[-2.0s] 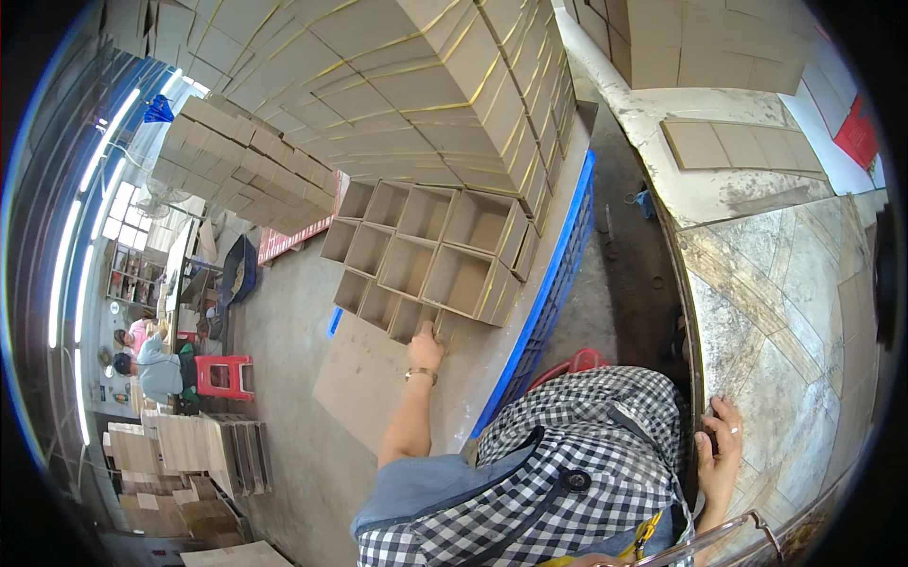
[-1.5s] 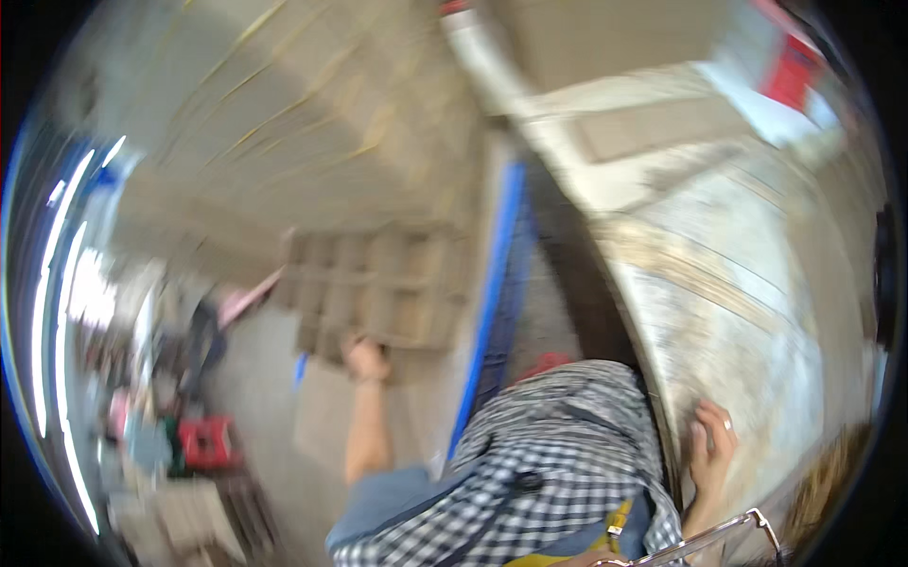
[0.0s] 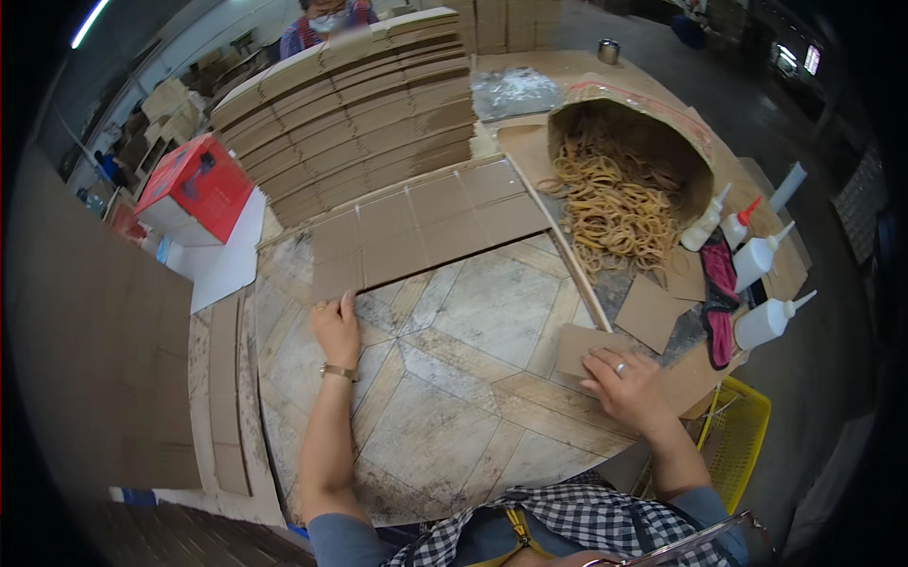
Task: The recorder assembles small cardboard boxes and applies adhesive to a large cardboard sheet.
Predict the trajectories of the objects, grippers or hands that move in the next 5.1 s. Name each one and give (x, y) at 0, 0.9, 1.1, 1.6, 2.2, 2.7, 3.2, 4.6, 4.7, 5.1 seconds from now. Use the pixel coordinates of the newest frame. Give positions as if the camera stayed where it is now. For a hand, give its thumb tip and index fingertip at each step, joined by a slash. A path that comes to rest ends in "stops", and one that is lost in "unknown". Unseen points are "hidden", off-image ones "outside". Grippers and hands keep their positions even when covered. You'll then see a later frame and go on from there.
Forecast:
scored cardboard box-wall strip: (430, 238) (442, 475) (450, 477) (456, 483) (440, 491) (442, 492) (442, 493) (482, 428) stops
square cardboard base panel: (589, 352) (441, 445) (400, 487) (405, 491) (392, 477) (378, 485) (379, 487) hidden hidden hidden
left hand: (354, 294)/(348, 304) (360, 530)/(365, 517) (373, 527)/(383, 514) (375, 526)/(386, 514) (417, 530)/(360, 507) (390, 526)/(350, 490) (389, 531)/(359, 491) (428, 475)/(414, 412) (402, 481)/(403, 426) (411, 472)/(434, 446)
right hand: (600, 379)/(591, 359) (479, 444)/(452, 443) (422, 492)/(408, 487) (432, 499)/(407, 493) (409, 471)/(400, 472) (369, 479)/(369, 471) (372, 477)/(373, 473) (520, 458)/(498, 430) (507, 469)/(485, 441) (633, 245)/(631, 238)

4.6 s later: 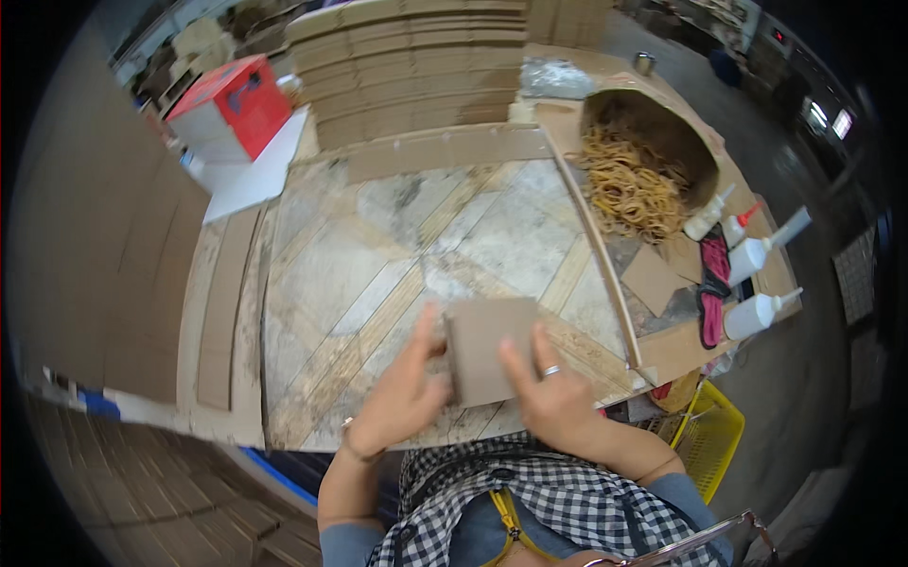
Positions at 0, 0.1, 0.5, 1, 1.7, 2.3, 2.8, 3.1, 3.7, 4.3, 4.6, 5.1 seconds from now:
scored cardboard box-wall strip: (491, 349) (482, 352) (487, 356) (483, 357) (492, 358) (499, 360) (500, 364) (492, 369) (478, 393) (477, 324) (482, 331) (482, 331)
square cardboard base panel: hidden hidden hidden hidden hidden hidden (490, 315) (492, 368) (483, 331) (484, 329) (482, 339) (482, 339)
yellow rubber band: hidden hidden hidden (659, 189) (506, 307) (502, 315) (496, 339) (488, 341) (478, 374) hidden hidden hidden
yellow rubber band: hidden hidden hidden hidden hidden hidden hidden hidden hidden (618, 253) (639, 228) (628, 201)
left hand: (438, 382)/(436, 311) (410, 387)/(422, 326) (417, 385)/(446, 355) (417, 389)/(442, 356) (430, 354)/(425, 313) (429, 319)/(428, 334) (451, 350)/(428, 296) (436, 354)/(433, 308) (441, 369)/(430, 331) (461, 390)/(460, 368) (455, 390)/(445, 334) (471, 343)/(474, 306)
right hand: (528, 379)/(514, 338) (513, 390)/(500, 351) (639, 216)/(638, 210) (660, 200)/(656, 193) (510, 286)/(499, 275) (580, 287)/(580, 278) (543, 318)/(524, 279) (546, 326)/(525, 307) (530, 363)/(525, 359) (619, 246)/(628, 245) (649, 218)/(651, 216) (628, 192)/(628, 193)

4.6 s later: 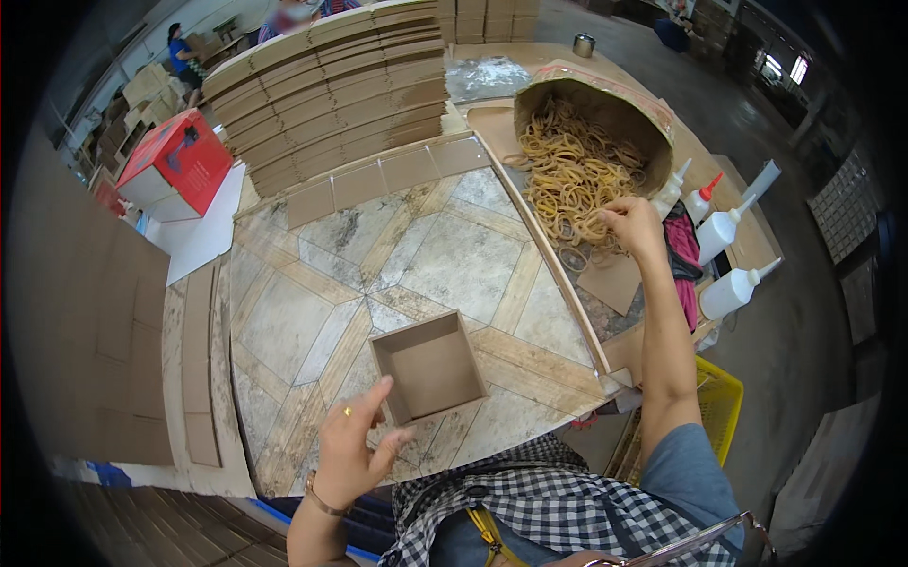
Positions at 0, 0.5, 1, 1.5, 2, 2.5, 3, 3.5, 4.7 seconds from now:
scored cardboard box-wall strip: (428, 369) (428, 369) (428, 369) (428, 369) (428, 369) (422, 349) (431, 355) (446, 358) outside
square cardboard base panel: (431, 374) (431, 374) (431, 374) (431, 374) (431, 374) (424, 356) (431, 362) (444, 364) outside
yellow rubber band: (594, 227) (578, 201) (430, 316) (451, 401) (453, 408) (441, 393) (426, 326) hidden hidden
yellow rubber band: hidden hidden (429, 335) (369, 362) (321, 382) stops
left hand: (410, 431)/(388, 381) (411, 390)/(406, 355) (401, 327)/(401, 310) (327, 367)/(318, 340) (376, 427)/(370, 390) (380, 404)/(379, 325) (367, 345)/(376, 304) (379, 352)/(369, 316) outside
right hand: (604, 214)/(607, 211) (576, 191)/(578, 191) (458, 301)/(459, 297) (468, 391)/(461, 382) (535, 372)/(532, 352) (500, 364)/(469, 289) (494, 311)/(470, 294) (494, 355)/(479, 299) (404, 455)/(389, 454)

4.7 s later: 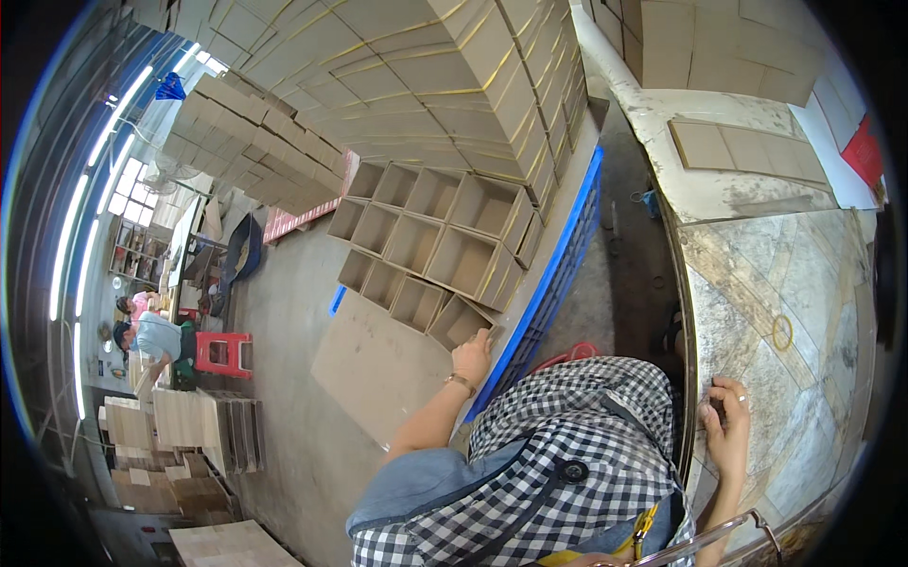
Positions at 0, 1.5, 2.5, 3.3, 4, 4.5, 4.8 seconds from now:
scored cardboard box-wall strip: (858, 388) (858, 388) (858, 385) (855, 391) (709, 452) stops
square cardboard base panel: hidden outside outside (744, 533) (741, 430) (727, 430) (727, 432)
left hand: (491, 340)/(485, 335) (725, 174)/(735, 123) (844, 299)/(856, 287) (856, 281)/(855, 290) (694, 357)/(695, 363) (689, 356)/(689, 371) (690, 356)/(688, 371)
right hand: (709, 413)/(714, 397) outside outside (734, 561)/(747, 557) (737, 455)/(748, 445) (716, 454)/(732, 442) (718, 457)/(733, 445)

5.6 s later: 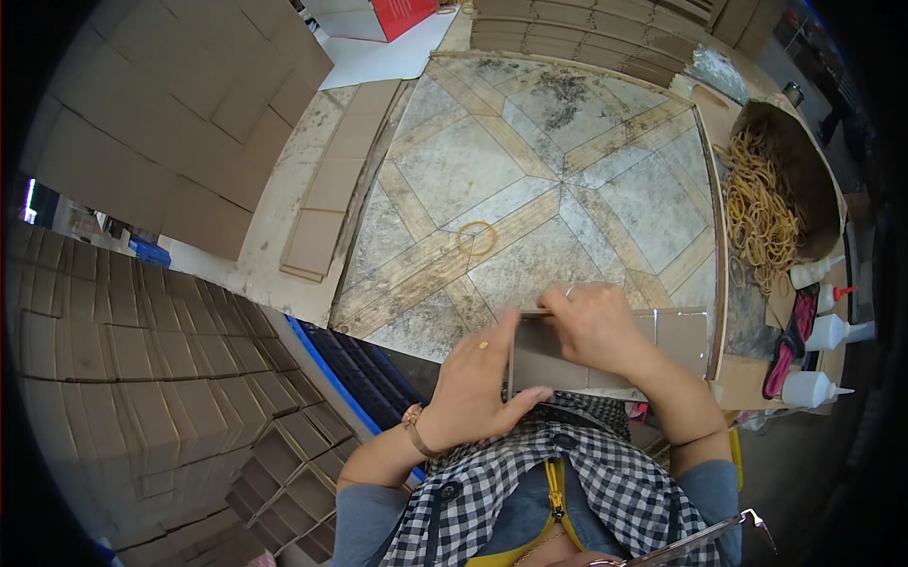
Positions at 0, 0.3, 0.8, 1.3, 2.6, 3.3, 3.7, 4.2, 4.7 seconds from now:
scored cardboard box-wall strip: (582, 360) (595, 352) (608, 357) (616, 368) (615, 359) (622, 363) (618, 363) (604, 365) (622, 323)
square cardboard base panel: (542, 313) (553, 315) (565, 313) (578, 319) hidden hidden hidden (610, 316) (616, 324)
yellow rubber band: hidden hidden hidden hidden hidden (642, 310) (605, 317) (610, 319) (618, 335)
left hand: (545, 394)/(516, 309) (515, 390)/(519, 311) (510, 374)/(534, 300) (526, 383)/(553, 304) (558, 377)/(573, 333) (579, 347)/(572, 286) (546, 299)/(542, 304) (558, 307)/(554, 317) (560, 320)/(577, 280)
right hand: (553, 323)/(552, 304) (644, 388)/(641, 394) (668, 398)/(642, 408) (664, 415)/(666, 401) (740, 299)/(740, 296) (645, 312)/(645, 297) (656, 302)/(663, 290) (648, 321)/(645, 314) (667, 342)/(668, 286)

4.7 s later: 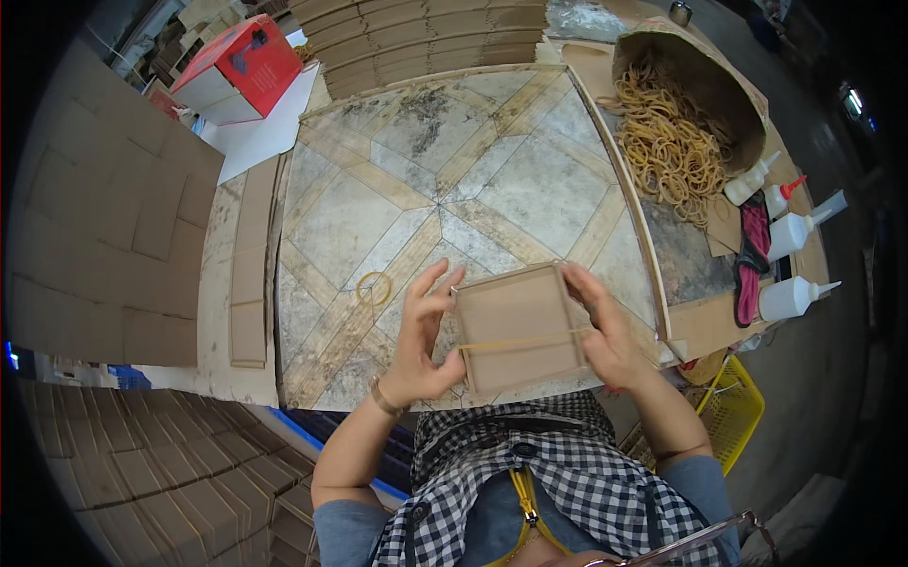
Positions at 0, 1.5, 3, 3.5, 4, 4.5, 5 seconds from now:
scored cardboard box-wall strip: (519, 330) (521, 331) (502, 308) (507, 305) (515, 312) (421, 344) outside
square cardboard base panel: (519, 330) (521, 331) (497, 306) (499, 310) (507, 316) (419, 353) outside
yellow rubber band: (522, 342) (521, 280) hidden hidden hidden hidden hidden
yellow rubber band: hidden hidden (519, 338) (511, 345) (455, 323) hidden hidden
left hand: (458, 346)/(454, 307) (476, 382)/(459, 300) (473, 345)/(481, 330) (454, 343)/(453, 265) (463, 287)/(472, 267) (480, 391)/(456, 353) outside
right hand: (586, 328)/(568, 271) (570, 388)/(566, 345) (567, 322)/(569, 306) (577, 323)/(562, 256) (563, 274)/(539, 257) (483, 352)/(481, 312) (435, 384)/(428, 377)

